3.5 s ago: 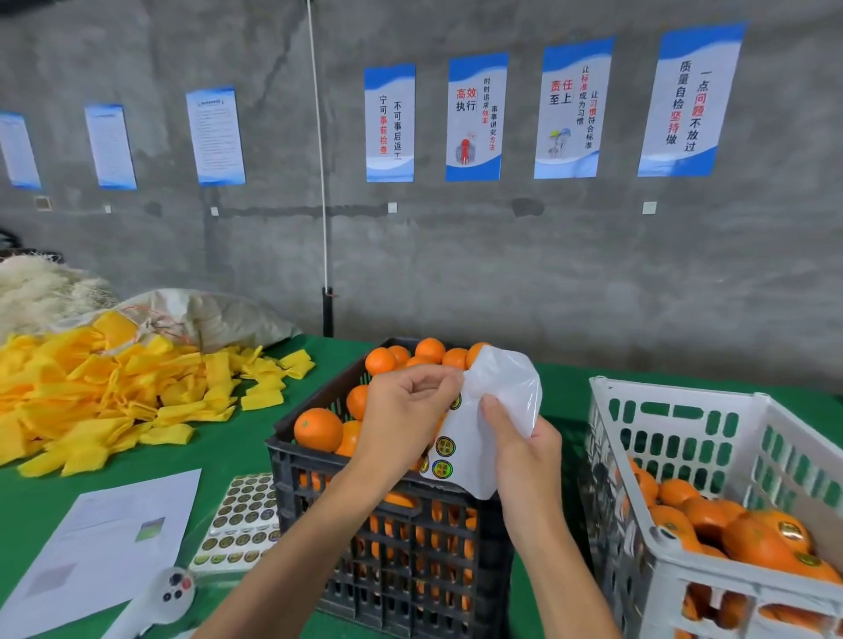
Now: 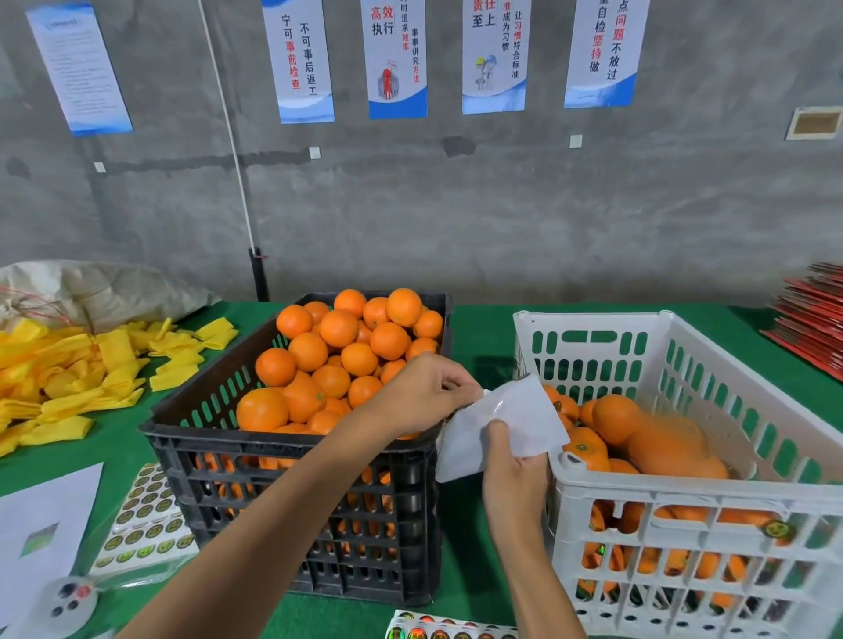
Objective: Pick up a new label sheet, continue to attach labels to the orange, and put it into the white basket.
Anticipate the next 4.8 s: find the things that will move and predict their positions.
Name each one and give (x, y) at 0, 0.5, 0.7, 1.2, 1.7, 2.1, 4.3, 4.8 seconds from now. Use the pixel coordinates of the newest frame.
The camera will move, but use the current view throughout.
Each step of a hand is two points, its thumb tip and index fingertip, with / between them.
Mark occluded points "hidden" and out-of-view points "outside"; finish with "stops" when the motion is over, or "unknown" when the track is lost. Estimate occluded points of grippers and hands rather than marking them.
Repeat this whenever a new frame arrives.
white label sheet: (501, 424) (495, 420) (492, 419) (487, 415) (488, 416) (498, 412) hidden (485, 409)
orange: (404, 307) (404, 307) (404, 307) (412, 301) (517, 320) (569, 409) stops
orange: hidden hidden hidden hidden hidden (440, 323) hidden (444, 279)
left hand: (475, 388)/(479, 396) (392, 271)/(387, 277) (387, 296)/(393, 297) (414, 323)/(409, 283) (523, 336)/(511, 298) (516, 327)/(526, 326) (424, 321)/(429, 322) (449, 286)/(443, 267)

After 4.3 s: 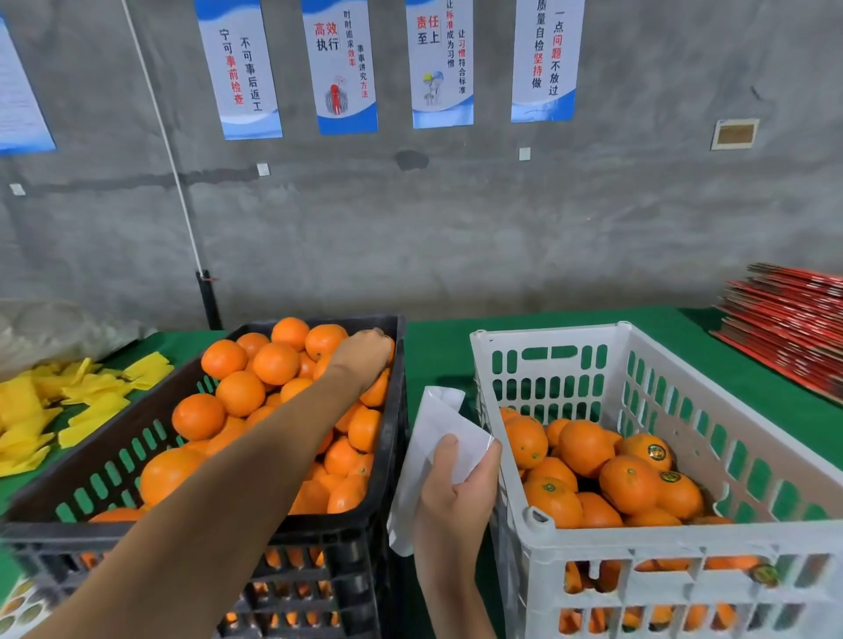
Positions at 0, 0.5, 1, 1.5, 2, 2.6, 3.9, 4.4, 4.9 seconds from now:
white label sheet: hidden (439, 456) (438, 468) (465, 402) (465, 404) (438, 448) (434, 455) (428, 452) (419, 462)
orange: hidden (392, 301) (559, 454) stops
left hand: (373, 349)/(380, 349) (397, 310)/(390, 288) (497, 336)/(503, 320) (441, 403)/(436, 386) (441, 382)/(453, 347) (440, 384)/(451, 364) (422, 371)/(435, 372) (322, 342)/(320, 347) (337, 392)/(333, 352)

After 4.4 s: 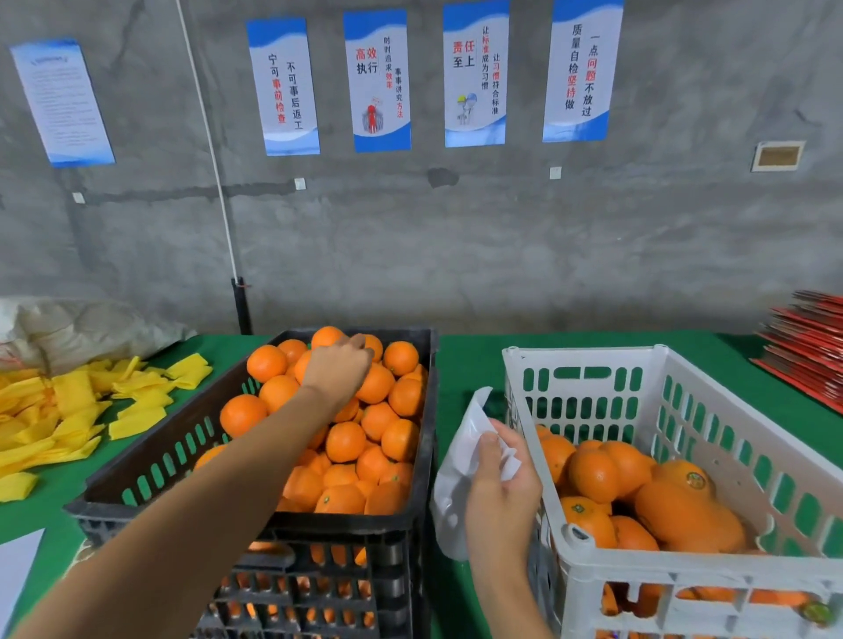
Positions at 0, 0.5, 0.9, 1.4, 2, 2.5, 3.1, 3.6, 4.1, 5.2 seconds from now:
white label sheet: (466, 464) (458, 473) (471, 472) (478, 452) (465, 412) (476, 385) (466, 402) (465, 407) (468, 410) (467, 423)
orange: (374, 382) (374, 380) (416, 337) (705, 472) stops
left hand: (362, 352)/(359, 356) (373, 401)/(370, 362) (423, 356)/(406, 313) (506, 344)/(504, 338) (436, 346)/(446, 344) (454, 359)/(449, 337) (444, 349)/(447, 339) (445, 355)/(455, 349) (347, 352)/(343, 369) (327, 402)/(354, 375)
right hand: (491, 431)/(485, 420) (483, 442)/(475, 431) (499, 437)/(492, 425) (521, 430)/(512, 419) (446, 349)/(443, 358) (485, 337)/(478, 339) (463, 342)/(461, 345) (463, 346)/(463, 349) (471, 352)/(470, 352) (465, 361)/(464, 362)

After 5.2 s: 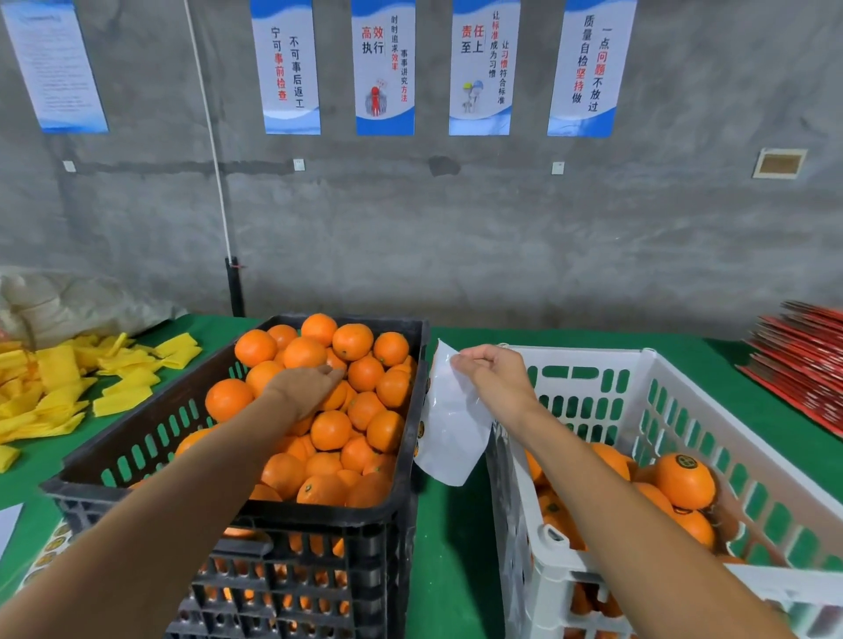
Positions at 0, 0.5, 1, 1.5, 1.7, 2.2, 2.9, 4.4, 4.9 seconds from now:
white label sheet: (453, 416) (456, 439) (457, 431) (470, 399) (463, 401) (465, 412) (456, 413) (458, 417) (458, 419)
orange: (329, 393) (472, 297) (569, 406) hidden hidden hidden hidden hidden hidden
left hand: (315, 388)/(344, 362) (471, 314)/(460, 277) (446, 318)/(451, 301) (451, 361)/(444, 342) (448, 346)/(451, 324) (444, 343)/(447, 330) (437, 340)/(443, 334) (392, 370)/(397, 374) (403, 396)/(399, 374)
right hand: (454, 354)/(454, 355) (444, 375)/(443, 380) (452, 367)/(450, 369) (471, 352)/(488, 358) (464, 349)/(476, 357) (454, 359)/(461, 361) (445, 353)/(456, 359) (462, 356)/(472, 365) (459, 358)/(470, 367)

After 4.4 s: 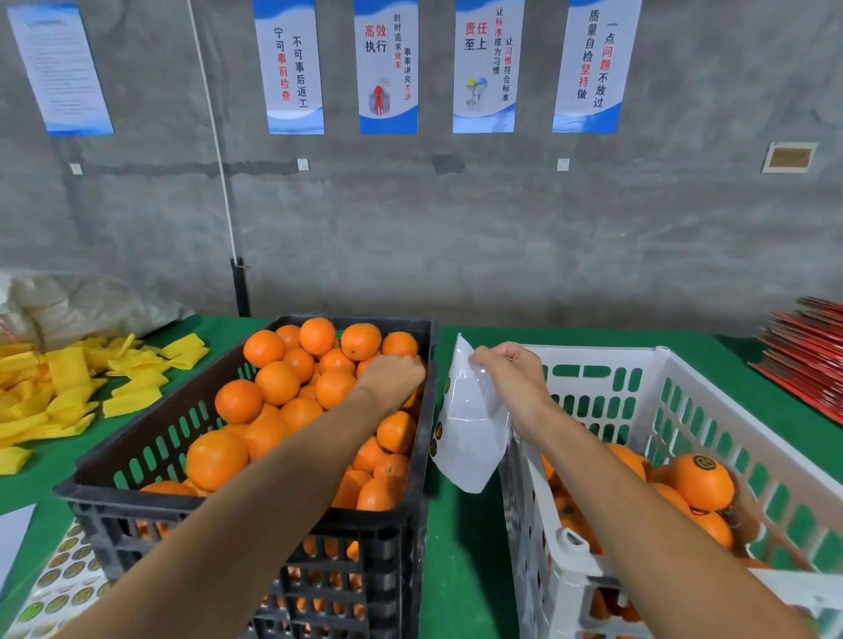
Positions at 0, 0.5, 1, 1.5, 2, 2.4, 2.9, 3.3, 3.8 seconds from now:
white label sheet: (469, 419) (470, 421) (471, 451) (473, 380) (477, 373) (468, 392) (474, 398) (466, 402) (469, 404)
orange: (408, 394) (407, 385) (552, 350) hidden hidden hidden hidden hidden hidden
left hand: (400, 371)/(406, 375) (412, 397)/(408, 375) (526, 350)/(498, 284) (458, 354)/(452, 336) (476, 345)/(482, 322) (472, 339)/(476, 327) (464, 344)/(472, 342) stops
right hand: (473, 357)/(483, 366) (469, 359)/(481, 368) (458, 370)/(457, 367) (510, 344)/(505, 354) (494, 336)/(485, 342) (489, 341)/(478, 347) (486, 345)/(485, 362) (485, 344)/(476, 359) (482, 348)/(486, 368)

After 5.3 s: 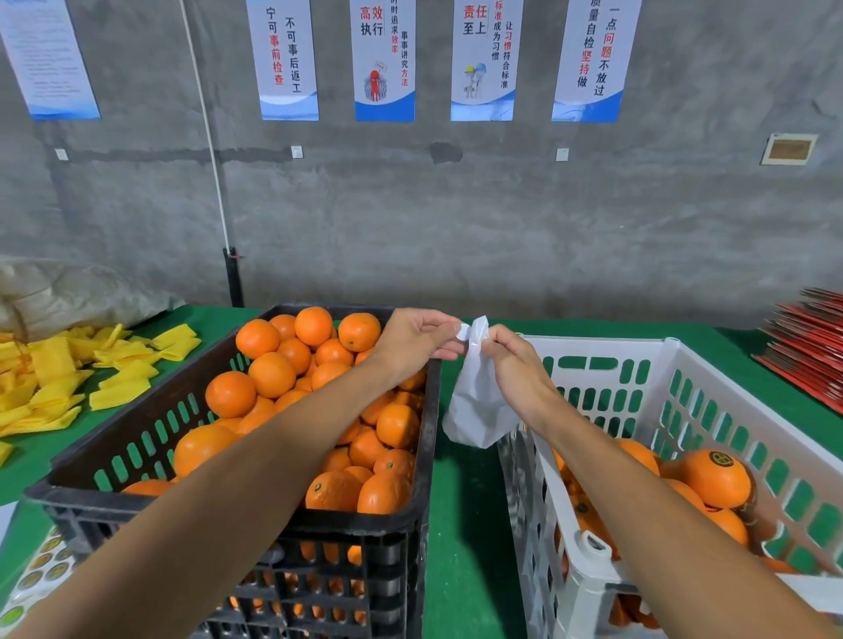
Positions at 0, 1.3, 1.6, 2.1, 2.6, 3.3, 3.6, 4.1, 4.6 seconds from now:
white label sheet: (478, 393) (468, 408) (467, 433) (472, 407) (481, 387) (471, 393) stops
orange: hidden (396, 356) (512, 304) (647, 438) stops
left hand: (455, 329)/(462, 330) (398, 380)/(385, 358) (517, 330)/(500, 281) (453, 314)/(460, 305) (476, 347)/(476, 330) (471, 337)/(471, 352) (443, 323)/(453, 330) (330, 341)/(325, 348) (351, 361)/(347, 356)
right hand: (488, 343)/(493, 360) (483, 353)/(485, 368) (473, 363)/(460, 363) (496, 351)/(486, 365) (482, 329)/(475, 341) (493, 335)/(478, 341) (493, 339)/(481, 354) stops

